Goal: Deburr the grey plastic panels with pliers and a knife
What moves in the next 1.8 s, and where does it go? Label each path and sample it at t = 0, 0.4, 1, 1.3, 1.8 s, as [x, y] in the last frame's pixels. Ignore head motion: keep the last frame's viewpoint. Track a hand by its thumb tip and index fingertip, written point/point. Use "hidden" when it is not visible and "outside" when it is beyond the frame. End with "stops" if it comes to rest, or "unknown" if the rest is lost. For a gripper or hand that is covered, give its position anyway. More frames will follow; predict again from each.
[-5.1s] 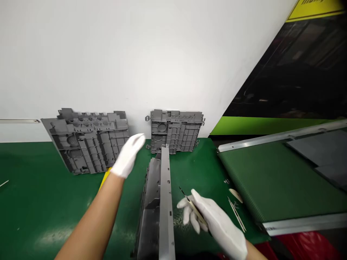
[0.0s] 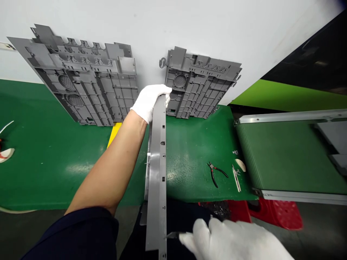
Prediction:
grey plastic panel: [157, 173] [156, 170] [152, 154] [152, 152] [164, 154]
deburring knife: hidden [183, 188] [169, 99] [170, 99] [180, 97]
left hand: [172, 89]/[166, 95] [174, 87]/[167, 96] [168, 80]/[162, 92] [168, 80]/[163, 92] [173, 81]/[171, 91]

